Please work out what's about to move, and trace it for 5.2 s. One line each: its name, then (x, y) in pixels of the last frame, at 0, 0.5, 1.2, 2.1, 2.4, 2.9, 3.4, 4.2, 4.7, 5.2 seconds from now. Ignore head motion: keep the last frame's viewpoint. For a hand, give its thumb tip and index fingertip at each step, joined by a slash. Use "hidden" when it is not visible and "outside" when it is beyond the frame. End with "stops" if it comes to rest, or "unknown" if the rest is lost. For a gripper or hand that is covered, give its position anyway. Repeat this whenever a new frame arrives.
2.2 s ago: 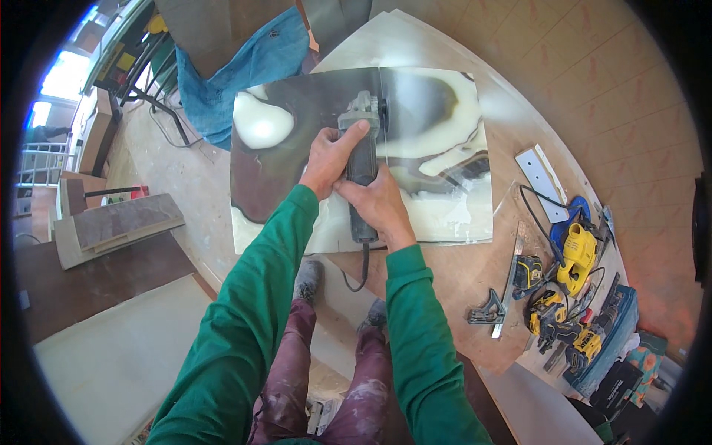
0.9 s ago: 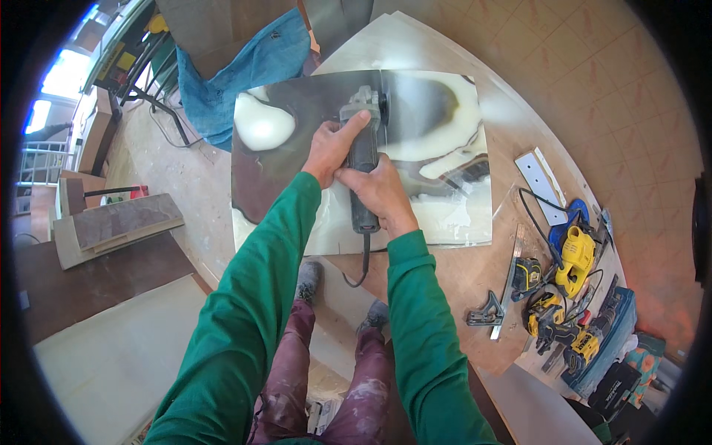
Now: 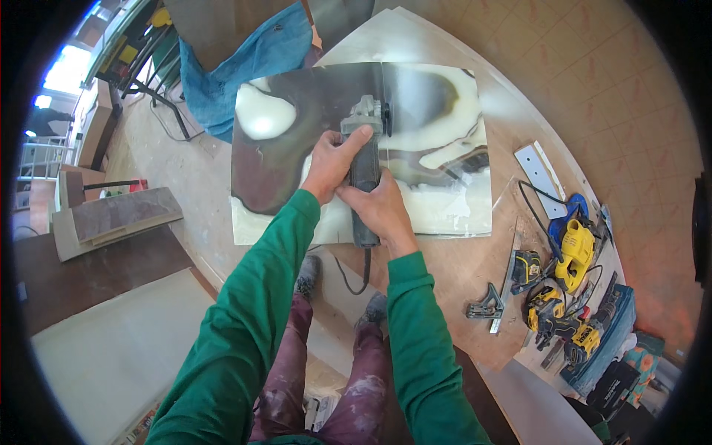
grey corded angle grinder: (365, 169) (362, 164) (362, 155) (363, 162) (364, 175) (363, 172) (362, 167) (361, 156) stops
left hand: (369, 129)/(348, 142) (367, 124)/(346, 138) (366, 116)/(349, 133) (367, 123)/(347, 137) (367, 136)/(346, 147) (368, 135)/(346, 143) (367, 128)/(347, 140) (363, 115)/(349, 134) stops
right hand: (340, 187)/(362, 177) (338, 182)/(361, 172) (338, 174)/(359, 162) (337, 177)/(361, 169) (337, 194)/(363, 178) (339, 191)/(364, 179) (339, 185)/(362, 174) (339, 175)/(356, 166) (336, 175)/(362, 165) (337, 177)/(362, 166)

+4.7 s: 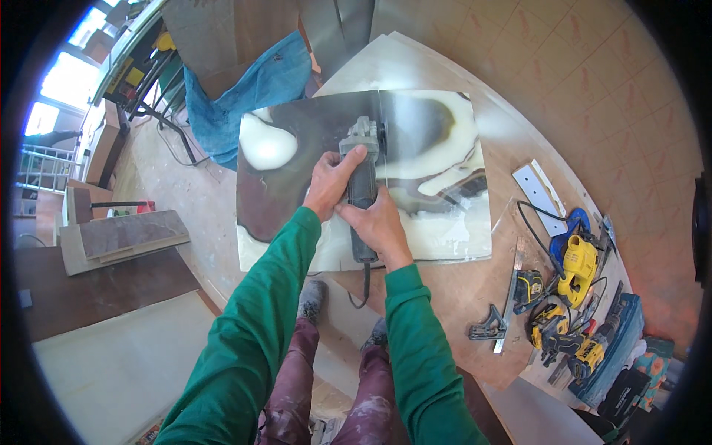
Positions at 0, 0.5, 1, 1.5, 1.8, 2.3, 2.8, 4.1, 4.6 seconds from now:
grey corded angle grinder: (363, 187) (362, 187) (363, 190) (364, 200) (362, 204) (362, 197) (361, 192) (364, 208) (364, 202)
left hand: (359, 147)/(350, 164) (359, 147)/(351, 166) (359, 149)/(350, 166) (361, 161)/(351, 175) (361, 165)/(351, 177) (364, 160)/(347, 171) (362, 154)/(347, 168) (366, 172)/(345, 180) (367, 166)/(347, 176)
right hand: (337, 205)/(363, 193) (338, 207)/(363, 194) (338, 208)/(363, 196) (339, 220)/(365, 206) (339, 226)/(365, 211) (338, 216)/(364, 203) (336, 211)/(362, 199) (342, 228)/(363, 214) (338, 223)/(364, 209)

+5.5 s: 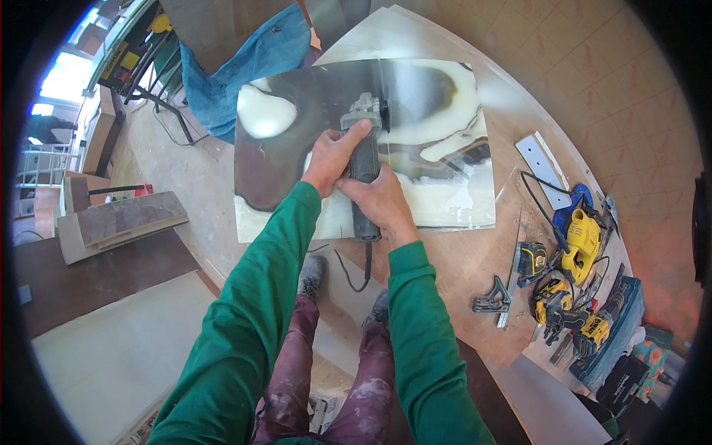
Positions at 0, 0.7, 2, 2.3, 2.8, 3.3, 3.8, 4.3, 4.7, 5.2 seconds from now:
grey corded angle grinder: (364, 164) (366, 177) (366, 172) (364, 172) (365, 170) (367, 188) (365, 191) (365, 192) (373, 187) (366, 175)
left hand: (368, 124)/(346, 141) (370, 138)/(349, 149) (370, 134)/(348, 148) (367, 131)/(347, 148) (368, 133)/(356, 154) (370, 153)/(353, 164) (368, 156)/(353, 166) (368, 158)/(353, 163) (375, 153)/(356, 157) (371, 140)/(359, 154)
right hand: (340, 182)/(361, 173) (339, 195)/(365, 184) (339, 190)/(365, 180) (337, 189)/(362, 179) (339, 187)/(361, 178) (339, 204)/(366, 191) (339, 207)/(367, 193) (341, 208)/(369, 191) (346, 204)/(370, 189) (342, 193)/(364, 182)

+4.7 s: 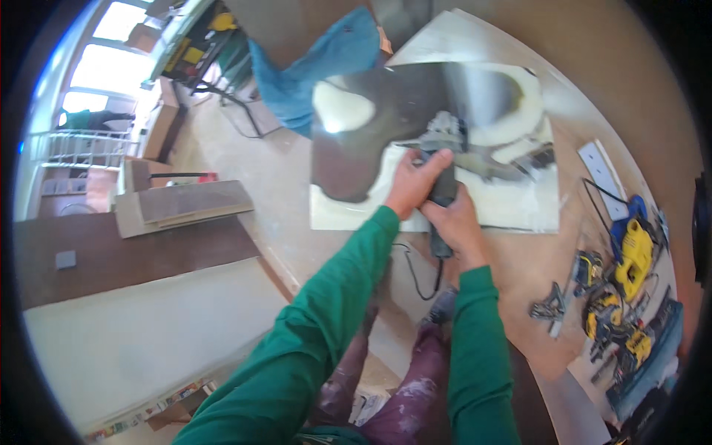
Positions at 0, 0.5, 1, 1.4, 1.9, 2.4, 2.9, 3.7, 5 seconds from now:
grey corded angle grinder: (444, 185) (438, 173) (439, 170) (438, 183) (437, 183) (439, 177) (439, 176) (440, 193) (439, 185)
left hand: (448, 152)/(427, 155) (444, 139)/(430, 152) (444, 135)/(432, 153) (444, 149)/(425, 160) (441, 149)/(425, 161) (444, 145)/(426, 158) (445, 142)/(430, 155) (445, 162)/(421, 169) (444, 150)/(429, 165)
right hand: (418, 199)/(440, 187) (415, 187)/(436, 179) (414, 184)/(435, 179) (413, 199)/(437, 191) (412, 199)/(438, 190) (412, 194)/(437, 186) (413, 192)/(434, 185) (414, 209)/(438, 200) (414, 201)/(437, 192)

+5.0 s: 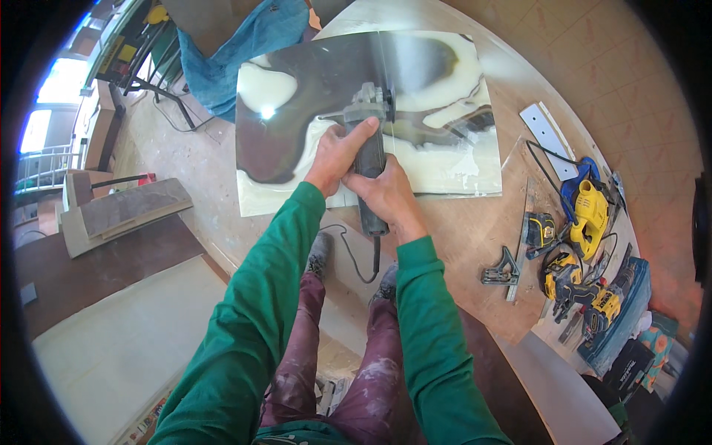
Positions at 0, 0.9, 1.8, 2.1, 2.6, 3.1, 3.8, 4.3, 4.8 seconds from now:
grey corded angle grinder: (369, 156) (370, 171) (369, 159) (369, 163) (372, 182) (370, 177) (369, 169) (369, 168) (372, 189)
left hand: (372, 119)/(358, 138) (376, 137)/(352, 148) (371, 121)/(357, 140) (373, 129)/(352, 143) (374, 144)/(357, 156) (373, 143)/(351, 153) (373, 134)/(353, 147) (372, 134)/(350, 146) (374, 154)/(356, 165)
right hand: (342, 174)/(368, 163) (344, 190)/(372, 179) (342, 175)/(370, 167) (343, 182)/(369, 173) (345, 200)/(372, 186) (344, 197)/(371, 183) (344, 186)/(370, 176) (341, 186)/(369, 176) (344, 209)/(373, 193)

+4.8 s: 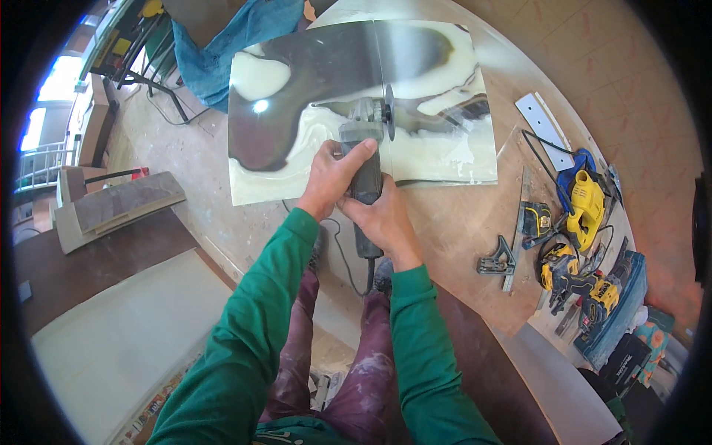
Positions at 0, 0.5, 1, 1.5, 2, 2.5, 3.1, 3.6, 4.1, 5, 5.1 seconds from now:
grey corded angle grinder: (366, 177) (365, 174) (365, 164) (363, 157) (366, 177) (367, 183) (366, 176) (366, 172) (363, 163) (367, 178) (367, 182)
left hand: (368, 141)/(350, 153) (368, 138)/(351, 150) (369, 130)/(347, 141) (366, 119)/(351, 137) (371, 143)/(347, 151) (372, 151)/(349, 158) (369, 142)/(357, 151) (368, 137)/(358, 147) (365, 125)/(359, 144) (369, 142)/(356, 156) (370, 147)/(355, 158)
right hand: (338, 196)/(367, 181) (339, 194)/(366, 179) (338, 184)/(367, 172) (337, 173)/(363, 167) (337, 196)/(366, 181) (339, 203)/(367, 187) (338, 194)/(365, 180) (339, 191)/(369, 176) (340, 184)/(366, 173) (340, 197)/(368, 184) (341, 201)/(368, 186)

